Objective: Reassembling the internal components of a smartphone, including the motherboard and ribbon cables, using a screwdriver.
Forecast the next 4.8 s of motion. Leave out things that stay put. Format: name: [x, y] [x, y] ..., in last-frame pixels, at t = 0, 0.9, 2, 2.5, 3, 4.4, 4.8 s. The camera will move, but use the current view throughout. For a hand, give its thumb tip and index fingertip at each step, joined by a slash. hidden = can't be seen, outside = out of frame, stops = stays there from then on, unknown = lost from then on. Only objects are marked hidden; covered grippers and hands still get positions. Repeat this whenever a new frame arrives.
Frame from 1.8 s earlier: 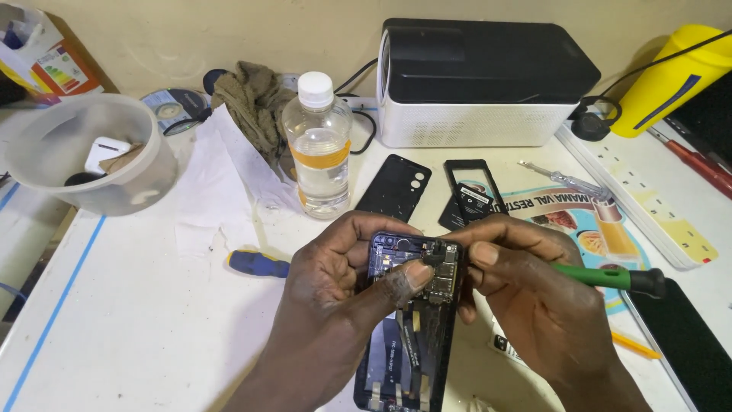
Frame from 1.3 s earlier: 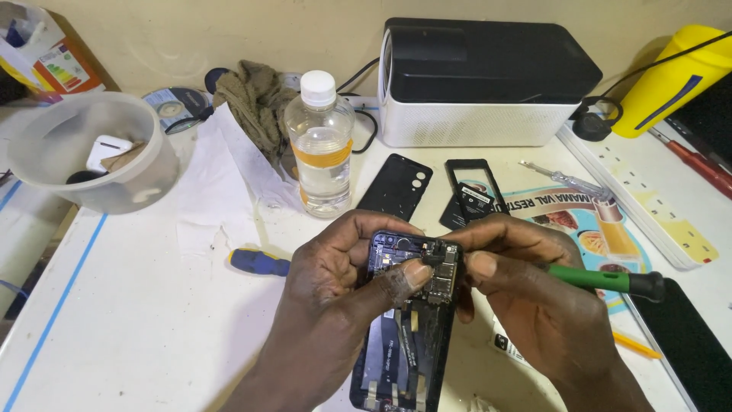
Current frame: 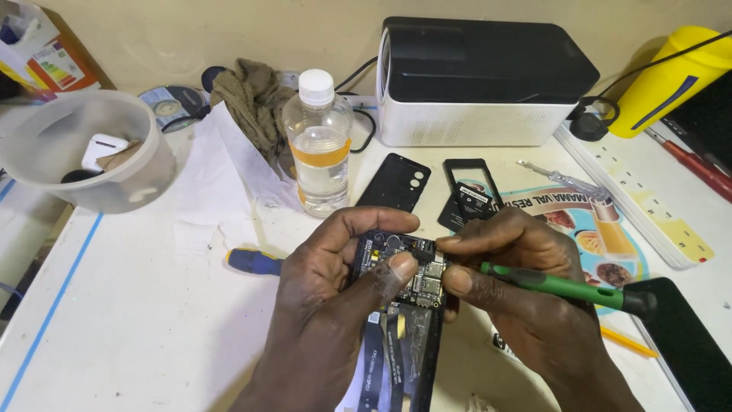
opened smartphone with exposed motherboard: [395, 326] [337, 254] [289, 241] [296, 247] [299, 249] [327, 272] [359, 292]
green and black screwdriver: [543, 283] [601, 194] [446, 240] [409, 241] [406, 242] [489, 215] [514, 222]
left hand: [411, 259]/[416, 223] [333, 199]/[321, 163] [267, 165]/[269, 152] [275, 172]/[273, 156] [277, 171]/[272, 160] [354, 220]/[360, 188] [401, 254]/[404, 212]
right hand: [454, 276]/[454, 254] [602, 160]/[541, 189] [424, 235]/[406, 207] [402, 247]/[379, 222] [403, 251]/[381, 220] [493, 216]/[487, 212] [522, 209]/[521, 215]

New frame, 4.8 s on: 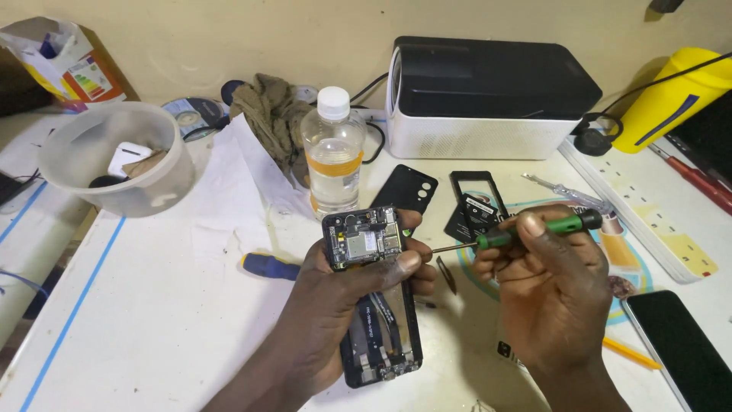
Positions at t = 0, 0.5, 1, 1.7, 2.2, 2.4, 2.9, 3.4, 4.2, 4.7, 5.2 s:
opened smartphone with exposed motherboard: [373, 295] [365, 291] [368, 291] [369, 295] [369, 296] [371, 296] [373, 297] [380, 300] [388, 304] [389, 306] [380, 277]
green and black screwdriver: [520, 232] [529, 245] [522, 256] [505, 258] [499, 261] [499, 263] [499, 263] [529, 258] [541, 263] [538, 264] [515, 262]
left hand: [414, 260]/[416, 221] [401, 244]/[399, 209] [396, 242]/[394, 205] [392, 240]/[385, 209] [387, 240]/[382, 210] [388, 240]/[384, 210] [389, 240]/[386, 213] [402, 255]/[411, 222] [410, 253]/[424, 218] [410, 253]/[425, 219] [402, 248]/[414, 213]
right hand: [528, 220]/[527, 226] [526, 235]/[523, 235] [508, 252]/[511, 236] [485, 253]/[497, 240] [476, 256]/[496, 244] [474, 258]/[493, 244] [471, 262]/[491, 243] [515, 255]/[522, 239] [526, 261]/[538, 238] [518, 262]/[529, 241] [485, 259]/[512, 242]

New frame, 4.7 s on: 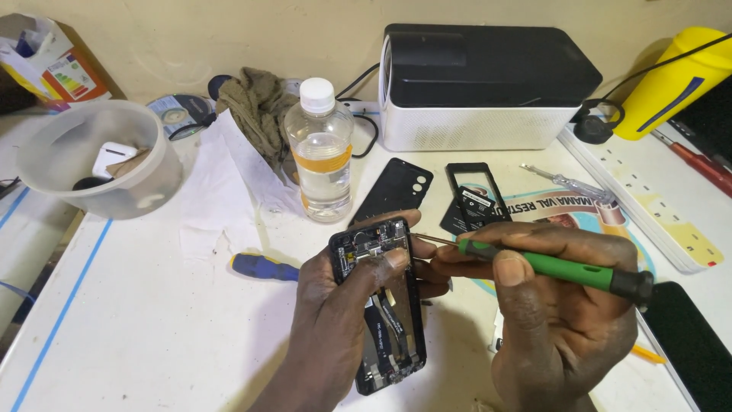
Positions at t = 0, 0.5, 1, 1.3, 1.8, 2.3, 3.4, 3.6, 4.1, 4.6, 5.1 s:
opened smartphone with exposed motherboard: [379, 306] [369, 276] [353, 250] [348, 251] [354, 258] [359, 267] [421, 339] [424, 339] [451, 305] stops
green and black screwdriver: [532, 261] [508, 258] [474, 240] [471, 243] [477, 244] [479, 247] [432, 237] [443, 233] [507, 202] stops
left hand: [399, 251]/[416, 214] [391, 245]/[404, 208] [373, 238]/[379, 198] [360, 245]/[377, 199] [371, 244]/[382, 205] [379, 242]/[386, 207] [432, 327]/[431, 232] [442, 341]/[470, 242] [427, 280]/[455, 255] [431, 280]/[436, 251] [430, 276]/[427, 263]
right hand: [510, 259]/[523, 236] [476, 256]/[505, 238] [465, 251]/[465, 229] [461, 250]/[456, 231] [464, 254]/[456, 223] [460, 256]/[451, 229] [405, 293]/[416, 266] [415, 289]/[427, 253] [469, 257]/[493, 207] [469, 260]/[491, 210] [464, 262]/[490, 215]

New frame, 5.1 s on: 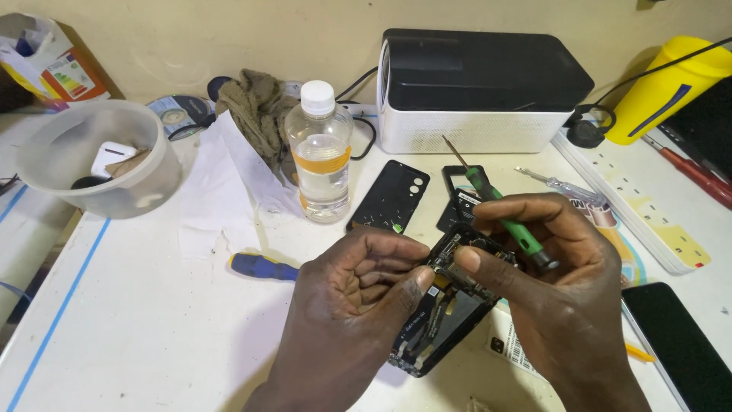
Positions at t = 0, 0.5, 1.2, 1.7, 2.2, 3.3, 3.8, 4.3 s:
opened smartphone with exposed motherboard: [448, 300] [437, 304] [426, 250] [430, 242] [429, 243] [443, 249] stops
green and black screwdriver: [499, 204] [520, 193] [531, 257] [539, 271] [532, 260] [546, 243] stops
left hand: [428, 271]/[425, 259] [423, 285]/[428, 236] [371, 238]/[383, 185] [381, 240]/[389, 168] [383, 239]/[390, 165] [397, 244]/[390, 189] stops
right hand: [461, 258]/[486, 213] [488, 233]/[501, 172] [498, 240]/[511, 240] [490, 252]/[510, 248] [501, 249]/[506, 244] [466, 235]/[496, 204] stops

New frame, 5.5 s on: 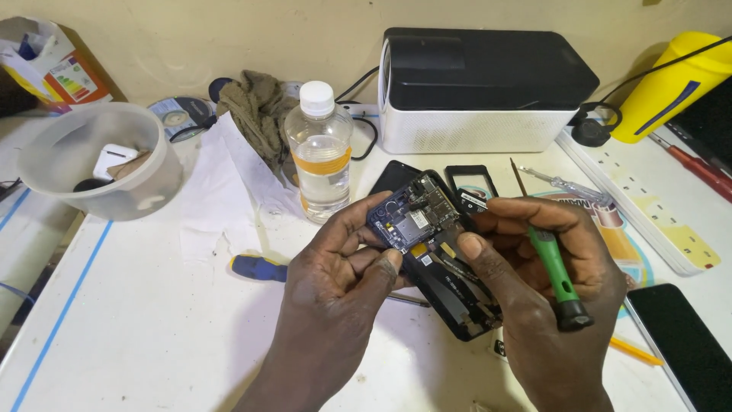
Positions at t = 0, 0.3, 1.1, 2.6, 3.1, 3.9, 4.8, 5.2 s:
green and black screwdriver: [546, 246] [545, 246] [544, 246] [545, 247] [548, 245] [547, 243] [591, 250] [515, 341]
left hand: [395, 255]/[390, 197] [398, 254]/[392, 194] [400, 258]/[396, 200] [398, 255]/[395, 192] [400, 257]/[396, 192] [402, 258]/[401, 182] [405, 258]/[401, 181] [397, 264]/[394, 178]
right hand: [463, 242]/[498, 208] [463, 239]/[497, 206] [463, 239]/[494, 206] [463, 240]/[497, 207] [467, 240]/[501, 206] [468, 240]/[502, 207] [509, 229]/[528, 201] [430, 280]/[459, 283]

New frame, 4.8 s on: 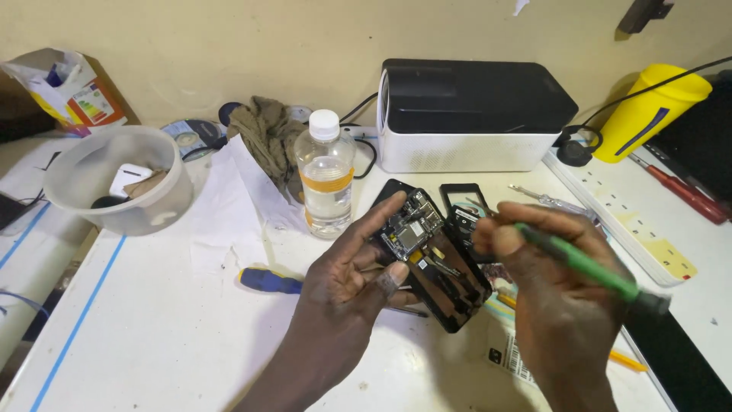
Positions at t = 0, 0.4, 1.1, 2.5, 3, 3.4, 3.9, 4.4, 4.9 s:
opened smartphone with exposed motherboard: [435, 259] [436, 250] [435, 253] [430, 252] [421, 255] [406, 256] [422, 258] [424, 260] [421, 272]
green and black screwdriver: [566, 254] [502, 332] [502, 333] [496, 332] [498, 335] [467, 348] [483, 337] [484, 337] [538, 312]
left hand: [405, 262]/[401, 195] [399, 266]/[395, 192] [404, 269]/[394, 192] [403, 271]/[392, 193] [393, 262]/[383, 195] [375, 263]/[369, 203] [399, 270]/[389, 202] [397, 268]/[390, 203] [397, 256]/[388, 206]
right hand: [496, 237]/[511, 212] [427, 281]/[453, 282] [419, 287]/[441, 290] [420, 281]/[443, 286] [419, 283]/[444, 287] [397, 296]/[416, 305] [412, 283]/[431, 293] [412, 284]/[428, 287] [457, 263]/[481, 262]

